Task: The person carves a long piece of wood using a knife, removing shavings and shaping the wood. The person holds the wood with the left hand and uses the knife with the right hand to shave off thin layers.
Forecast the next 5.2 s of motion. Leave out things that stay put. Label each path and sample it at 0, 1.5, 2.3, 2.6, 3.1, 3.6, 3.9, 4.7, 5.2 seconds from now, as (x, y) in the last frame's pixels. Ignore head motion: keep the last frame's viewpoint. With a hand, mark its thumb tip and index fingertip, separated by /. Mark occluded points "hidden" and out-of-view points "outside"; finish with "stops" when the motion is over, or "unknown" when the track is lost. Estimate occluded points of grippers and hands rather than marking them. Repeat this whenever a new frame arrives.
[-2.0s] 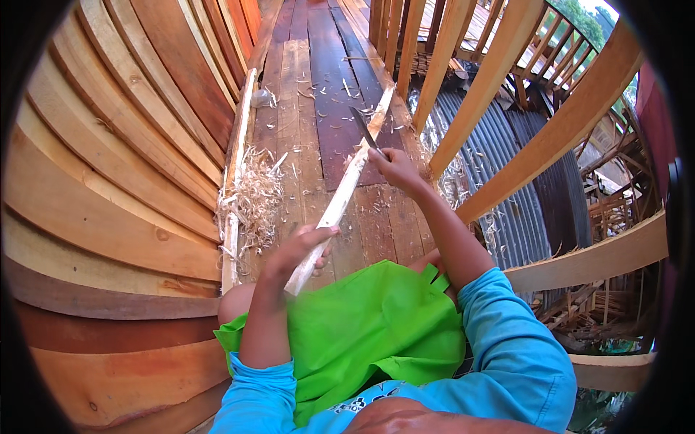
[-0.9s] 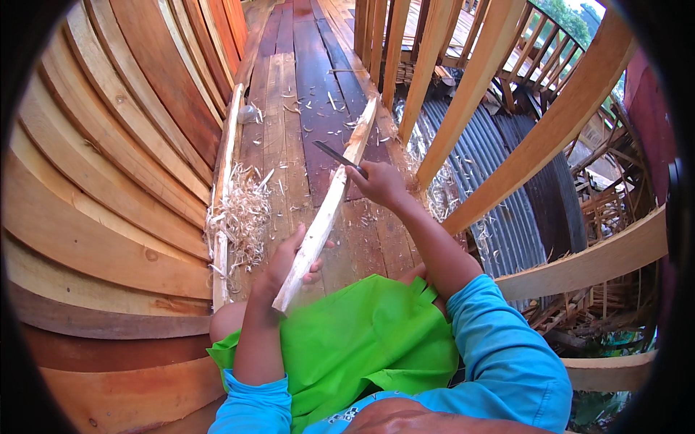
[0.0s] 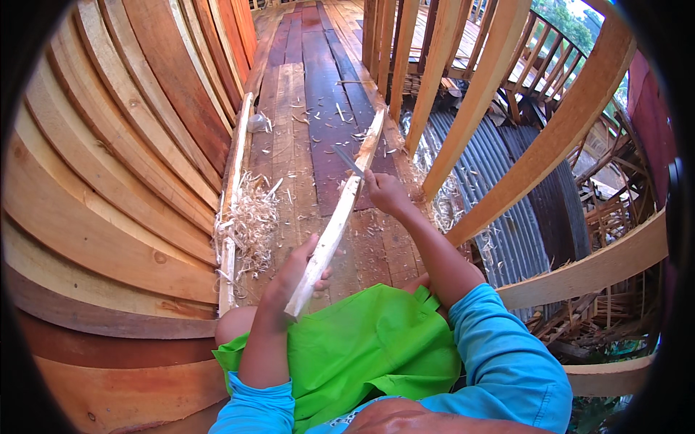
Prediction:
steel knife with dark handle: (353, 166) (349, 173) (356, 180) (368, 162) (369, 166) (368, 180) (350, 183) (335, 197) (352, 180)
left hand: (312, 235)/(340, 254) (313, 236)/(340, 254) (314, 238)/(337, 255) (313, 236)/(338, 255) (318, 224)/(348, 246) (306, 227)/(336, 236) (301, 235)/(336, 244) (297, 240)/(323, 248) (309, 245)/(331, 255)
right hand: (365, 173)/(371, 189) (363, 183)/(366, 188) (361, 179)/(362, 201) (376, 176)/(375, 188) (374, 181)/(371, 194) (364, 190)/(363, 195) (362, 199)/(363, 201) (355, 208)/(361, 209) (370, 189)/(374, 207)

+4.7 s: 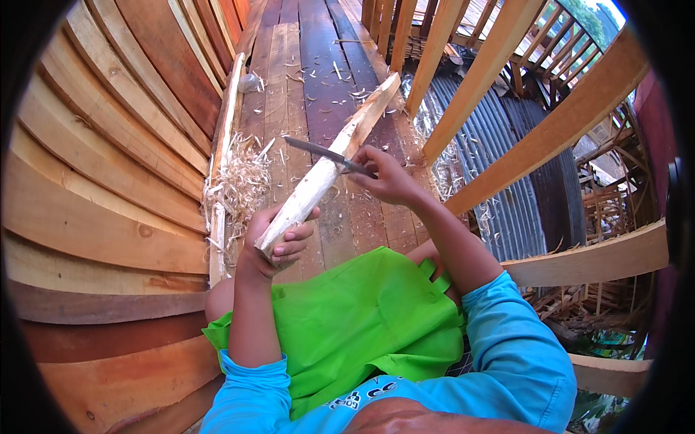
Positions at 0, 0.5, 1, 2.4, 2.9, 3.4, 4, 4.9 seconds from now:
steel knife with dark handle: (331, 156) (351, 139) (319, 178) (310, 184) (312, 182) (345, 145) (329, 136) (341, 145)
left hand: (289, 203)/(318, 213) (303, 209)/(327, 220) (300, 213)/(321, 223) (287, 209)/(306, 217) (299, 212)/(317, 222) (298, 207)/(315, 219) (301, 194)/(318, 207) (300, 206)/(318, 218)
right hand: (354, 169)/(359, 170) (369, 149)/(374, 168) (357, 170)/(363, 183) (343, 168)/(352, 186) (347, 170)/(356, 189) (371, 142)/(373, 156) (358, 141)/(365, 157) (361, 147)/(369, 161)

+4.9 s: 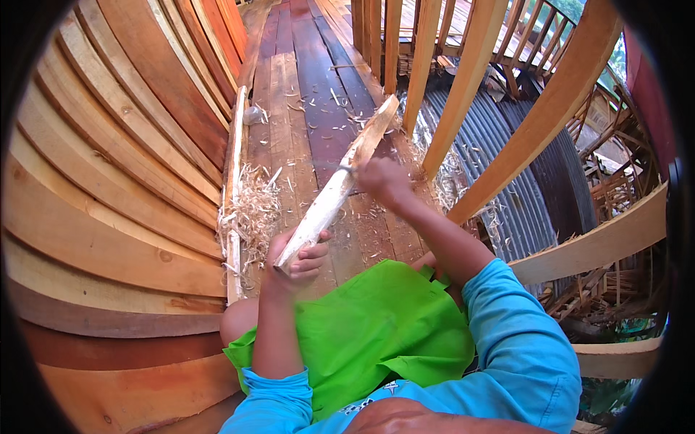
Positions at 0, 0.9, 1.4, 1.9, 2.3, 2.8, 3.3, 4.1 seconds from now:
steel knife with dark handle: (343, 168) (344, 162) (348, 164) (336, 170) (341, 163) (344, 161) (344, 164) (321, 196)
left hand: (308, 228)/(325, 237) (310, 238)/(328, 243) (308, 240)/(330, 246) (292, 221)/(316, 239) (293, 221)/(315, 238) (293, 223)/(315, 238) (293, 223)/(313, 239) (285, 220)/(308, 233)
right hand: (362, 168)/(372, 181) (371, 157)/(377, 175) (370, 159)/(376, 176) (356, 168)/(366, 177) (362, 160)/(371, 175) (358, 163)/(368, 180) (366, 160)/(374, 176) (355, 179)/(362, 188)

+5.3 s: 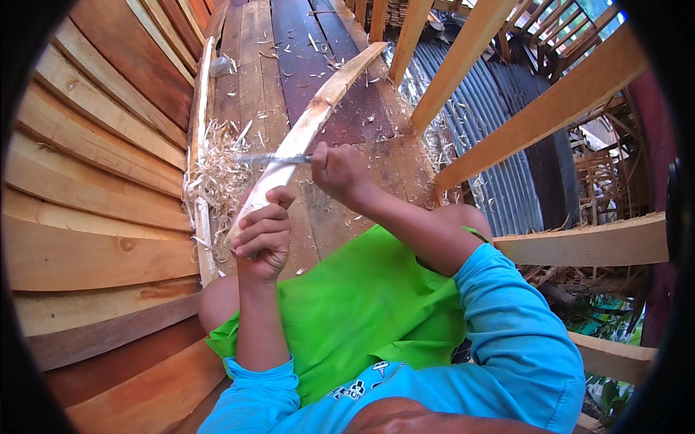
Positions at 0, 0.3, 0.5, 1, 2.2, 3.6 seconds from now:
long pale carved wooden stick: (301, 137) (305, 135) (317, 132) (314, 132) (308, 152) (141, 106)
steel knife with dark handle: (283, 159) (291, 151) (340, 97) (305, 145) (359, 81) (316, 95)
left hand: (259, 195)/(265, 192) (261, 190)/(274, 195) (266, 187)/(279, 193) (261, 184)/(293, 188) (257, 260)/(256, 252) (100, 74)/(76, 85)
right hand: (331, 135)/(335, 158) (342, 124)/(344, 146) (358, 116)/(355, 140) (337, 128)/(338, 151) (348, 98)/(344, 124) (313, 107)/(308, 131)

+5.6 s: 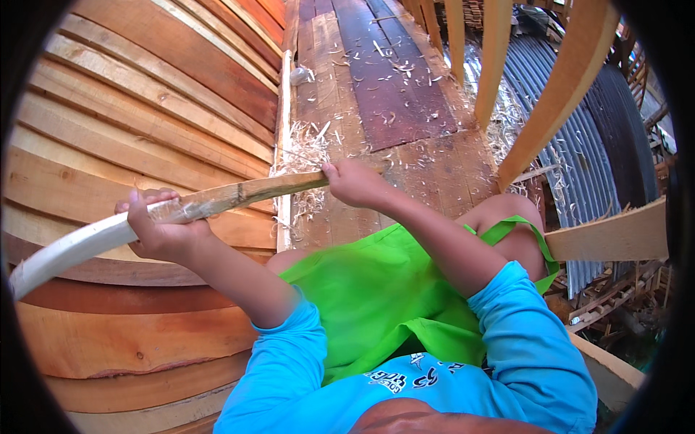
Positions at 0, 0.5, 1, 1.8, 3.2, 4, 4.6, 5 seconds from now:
long pale carved wooden stick: (195, 206) (196, 193) (218, 190) (213, 153) (219, 175) (222, 179) (223, 174) (220, 182)
steel knife with dark handle: (307, 158) (293, 159) (360, 149) (329, 139) (342, 159) (342, 165) (339, 155) (311, 160)
left hand: (134, 191)/(130, 199) (148, 184)/(151, 188) (146, 189)/(154, 196) (200, 161)/(186, 142) (196, 154)/(194, 161) (185, 168)/(200, 172) (182, 160)/(192, 166) (184, 166)/(188, 174)
right hand: (325, 165)/(336, 181) (320, 166)/(331, 183) (365, 154)/(370, 171) (332, 160)/(342, 141) (355, 168)/(361, 180) (345, 172)/(355, 182) (349, 166)/(357, 178) (336, 172)/(347, 185)

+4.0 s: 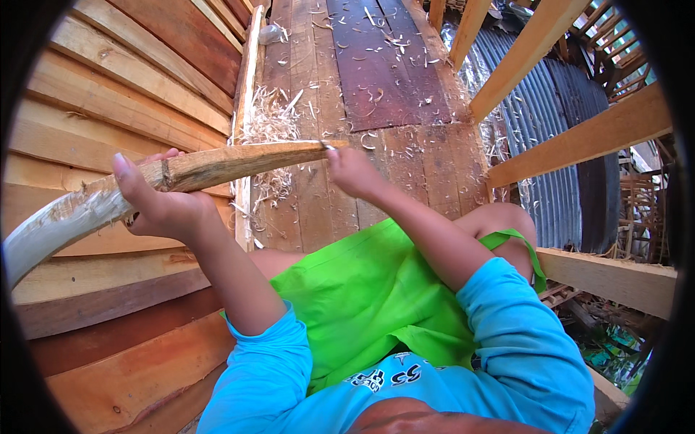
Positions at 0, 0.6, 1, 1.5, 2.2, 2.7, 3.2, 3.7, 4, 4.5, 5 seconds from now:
steel knife with dark handle: (324, 144) (321, 132) (286, 135) (312, 146) (339, 146) (332, 138) (337, 144) (335, 141) (339, 139) (329, 143) (306, 144)
left hand: (118, 161)/(142, 162) (114, 150)/(131, 152) (117, 158)/(126, 163) (119, 157)/(130, 160) (114, 156)/(143, 160) (113, 155)/(131, 159) (112, 166)/(134, 168) (110, 155)/(119, 163) (115, 147)/(121, 154) (113, 153)/(122, 159) (115, 161)/(124, 163)
right hand: (328, 154)/(335, 165) (333, 147)/(339, 161) (317, 153)/(326, 168) (322, 153)/(329, 167) (339, 151)/(344, 166) (345, 159)/(352, 168) (345, 160)/(351, 167) (333, 150)/(340, 163) (342, 150)/(348, 160) (330, 154)/(334, 160) (314, 153)/(316, 163)

